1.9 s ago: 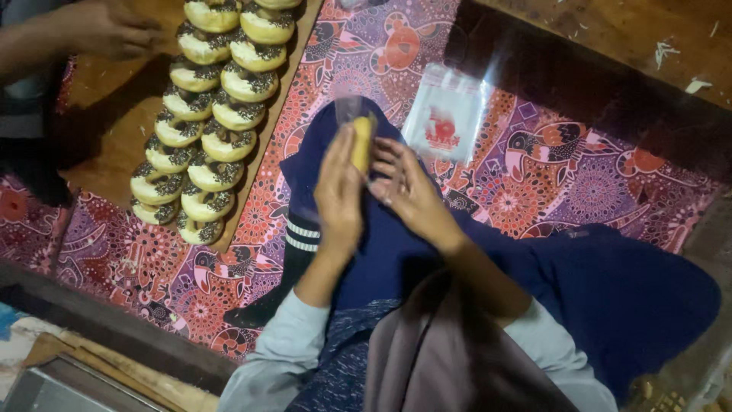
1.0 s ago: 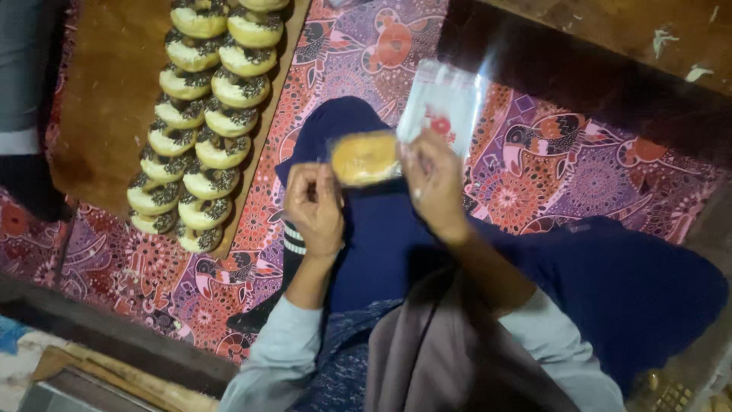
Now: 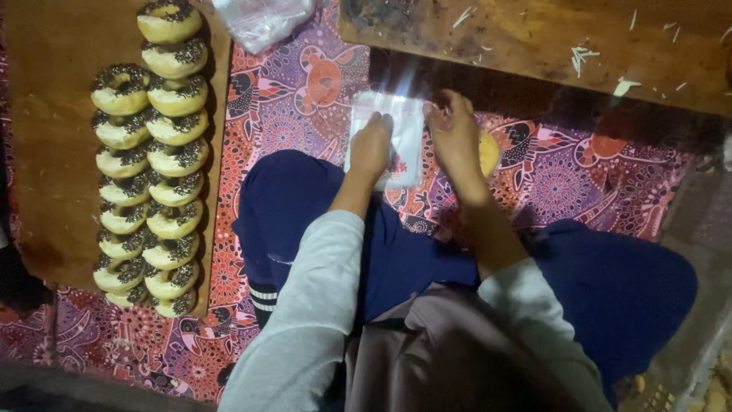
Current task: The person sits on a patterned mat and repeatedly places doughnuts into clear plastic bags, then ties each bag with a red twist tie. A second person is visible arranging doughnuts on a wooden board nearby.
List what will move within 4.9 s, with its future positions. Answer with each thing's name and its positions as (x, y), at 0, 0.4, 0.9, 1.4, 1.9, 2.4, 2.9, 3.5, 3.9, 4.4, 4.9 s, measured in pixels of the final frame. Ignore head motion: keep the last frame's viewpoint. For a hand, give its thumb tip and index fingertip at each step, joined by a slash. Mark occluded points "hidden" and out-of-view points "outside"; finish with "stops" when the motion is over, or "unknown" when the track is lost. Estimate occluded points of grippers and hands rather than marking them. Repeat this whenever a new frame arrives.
chocolate sprinkle and cream doughnut: hidden hidden hidden outside outside outside (554, 52) (487, 115) (476, 157) (388, 243) (288, 328)
clear plastic bag with red logo: (387, 140) (396, 135) (459, 126) (588, 24) outside outside outside (469, 87) (470, 142) (396, 223) (298, 304)
left hand: (388, 135)/(388, 126) (402, 110)/(380, 72) (468, 185)/(481, 184) (502, 56)/outside outside outside outside (428, 96)/(443, 64) (477, 209)/(426, 173) (422, 288)/(407, 249) (277, 271)/(280, 259)
right hand: (429, 108)/(448, 92) (431, 114)/(432, 102) (467, 143)/(475, 93) (547, 64)/outside (566, 46)/outside outside (505, 113)/(596, 23) (470, 145)/(534, 81) (460, 155)/(518, 100) (409, 233)/(437, 165) (306, 290)/(302, 281)

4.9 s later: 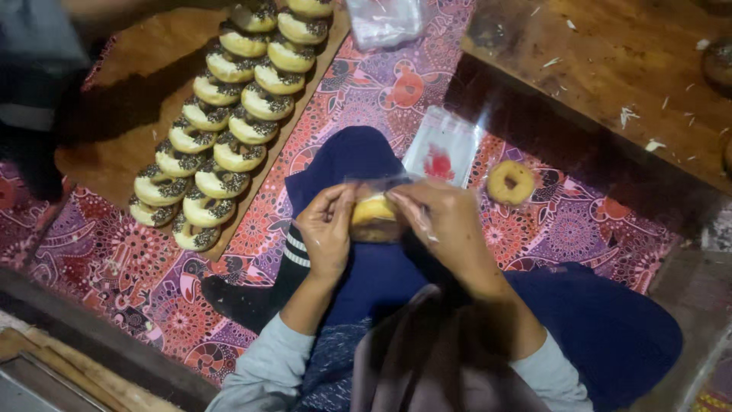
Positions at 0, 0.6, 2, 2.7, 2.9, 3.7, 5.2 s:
chocolate sprinkle and cream doughnut: (375, 216) (389, 204) (383, 188) (518, 166) (521, 172) stops
clear plastic bag with red logo: (376, 211) (390, 200) (383, 187) (518, 166) (522, 171) stops
clear plastic bag with red logo: (443, 150) (443, 150) (443, 150) (443, 150) (451, 138) (630, 55) outside
left hand: (350, 191)/(356, 183) (363, 188)/(368, 178) (352, 188)/(348, 205) (433, 138)/(440, 124) (443, 148)/(446, 139) (556, 132)/(563, 129) outside
right hand: (392, 198)/(391, 189) (432, 163)/(440, 138) (420, 190)/(426, 202) (534, 153)/(557, 148) (499, 132)/(527, 121) (568, 125)/(589, 81) outside

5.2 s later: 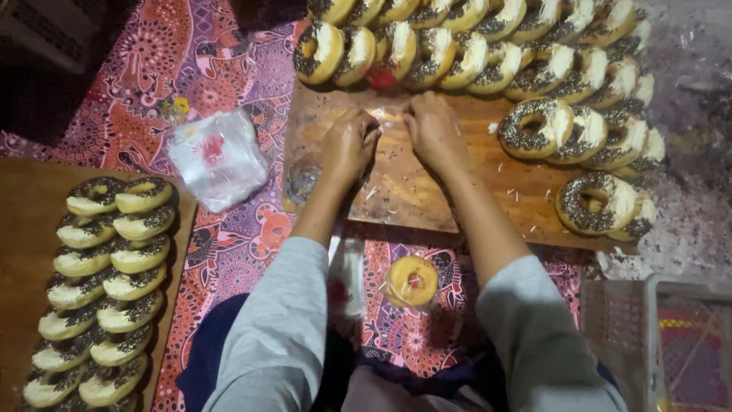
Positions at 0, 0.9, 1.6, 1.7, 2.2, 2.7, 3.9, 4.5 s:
chocolate sprinkle and cream doughnut: (535, 127) (535, 127) (535, 127) (535, 127) (531, 130) (470, 225) (286, 401) outside
clear plastic bag with red logo: (387, 97) (407, 198) (487, 237) (492, 204) (438, 176) (404, 177) (288, 395) outside
left hand: (379, 131)/(375, 126) (391, 215)/(390, 210) (474, 265)/(464, 200) (457, 225)/(463, 175) (402, 139)/(419, 141) (372, 159)/(391, 148) (257, 401)/(263, 389) (235, 409)/(240, 394)
right hand: (408, 118)/(413, 106) (428, 216)/(427, 202) (472, 230)/(486, 190) (465, 224)/(473, 190) (524, 173)/(568, 90) (455, 251)/(498, 190) (300, 394)/(315, 366) outside

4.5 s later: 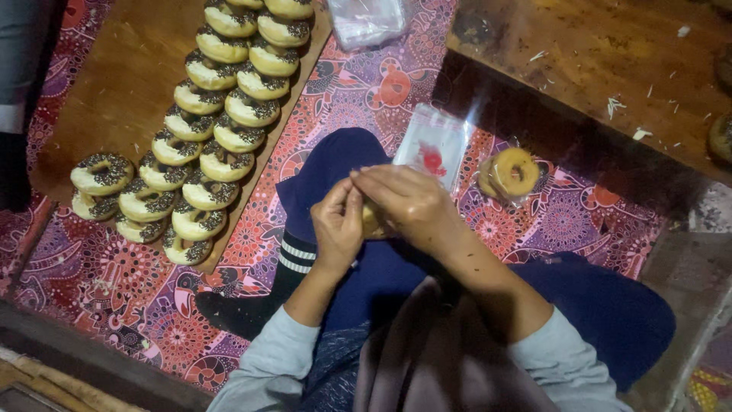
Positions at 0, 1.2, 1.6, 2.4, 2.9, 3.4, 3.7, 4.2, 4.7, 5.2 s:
sprinkled doughnut in clear bag: (499, 181) (499, 181) (499, 181) (499, 181) (509, 186) (517, 190) (516, 198) outside hidden hidden
chocolate sprinkle and cream doughnut: (514, 173) (514, 173) (514, 173) (514, 173) (514, 173) (506, 191) (497, 196) outside hidden hidden
clear plastic bag with red logo: (514, 174) (514, 174) (514, 174) (514, 174) (514, 174) (508, 190) (501, 196) outside hidden hidden
chocolate sprinkle and cream doughnut: (375, 220) (392, 232) (392, 240) (391, 191) (496, 190) (513, 185) (508, 193) outside hidden hidden
clear plastic bag with red logo: (375, 215) (392, 226) (391, 236) (390, 191) (494, 191) (509, 186) (503, 194) outside hidden hidden
clear plastic bag with red logo: (433, 147) (433, 147) (433, 147) (433, 147) (433, 147) (433, 147) (433, 147) (433, 147) (418, 155) (453, 147)
left hand: (356, 187)/(362, 178) (372, 197)/(382, 202) (373, 204)/(381, 210) (362, 205)/(355, 217) (461, 186)/(454, 179) (497, 181)/(486, 172) (491, 182)/(490, 186) (478, 159)/(480, 141) (418, 146)/(418, 139) (459, 159)/(458, 143)
right hand: (371, 201)/(360, 179) (438, 175)/(412, 195) (461, 168)/(454, 182) (430, 205)/(432, 205) (521, 186)/(505, 183) (515, 184)/(543, 177) (521, 190)/(517, 188) (668, 285)/(668, 277) (715, 242)/outside (488, 144)/(497, 136)

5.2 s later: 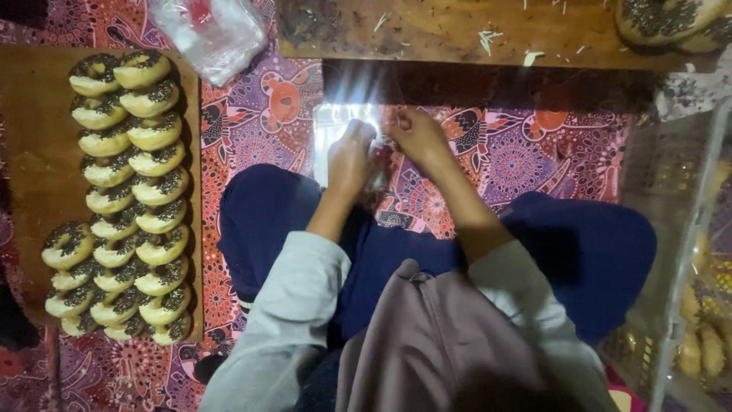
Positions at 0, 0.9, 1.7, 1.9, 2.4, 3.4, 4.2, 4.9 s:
chocolate sprinkle and cream doughnut: (661, 17) (661, 17) (653, 4) (656, 33) (457, 102) (277, 271) (291, 249) (252, 275)
clear plastic bag with red logo: (357, 143) (484, 108) (471, 55) (452, 50) (445, 87) (275, 267) (287, 252) (253, 270)
left hand: (374, 147)/(366, 130) (492, 151)/(491, 145) (425, 16)/(451, 16) (408, 31)/(444, 18) (399, 76)/(440, 43) (247, 254)/(256, 243) (265, 278)/(254, 264) (238, 297)/(248, 246)
right hand: (388, 124)/(398, 108) (484, 119)/(497, 70) (644, 62)/outside (635, 88)/(708, 8) (443, 140)/(497, 74) (288, 270)/(289, 256) (314, 263)/(307, 221) (289, 283)/(298, 239)

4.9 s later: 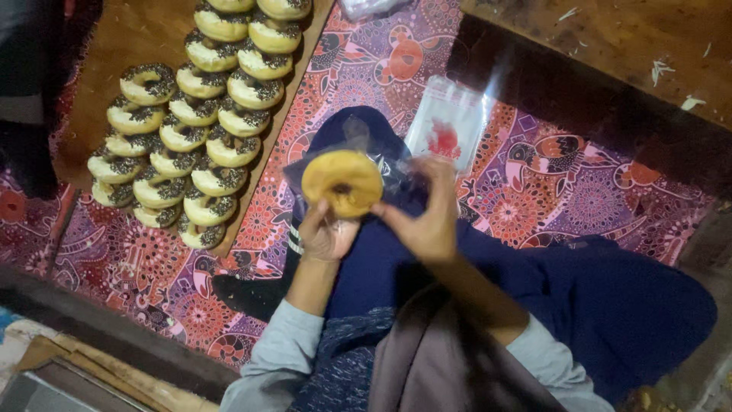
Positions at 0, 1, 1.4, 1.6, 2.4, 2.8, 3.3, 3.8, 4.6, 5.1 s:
chocolate sprinkle and cream doughnut: (342, 184) (350, 209) (374, 200) (373, 212) (433, 150) (526, 144) (555, 145) stops
clear plastic bag with red logo: (345, 180) (356, 196) (374, 193) (372, 204) (434, 149) (526, 144) (555, 145) stops
clear plastic bag with red logo: (448, 124) (448, 124) (448, 124) (448, 124) (448, 124) (448, 124) (451, 115) (467, 113) (674, 50) outside
left hand: (322, 200)/(339, 158) (341, 222)/(333, 192) (361, 220)/(343, 189) (334, 189)/(352, 183) (405, 165)/(401, 168) (437, 114)/(442, 103) (446, 123)/(451, 108) (474, 123)/(475, 93) (616, 121)/(618, 78) outside
right hand: (377, 206)/(409, 165) (493, 99)/(515, 79) (391, 204)/(388, 170) (397, 190)/(383, 173) (461, 144)/(468, 135) (531, 129)/(540, 122) (487, 103)/(510, 94) (487, 109)/(493, 103) (610, 99)/(649, 53) outside

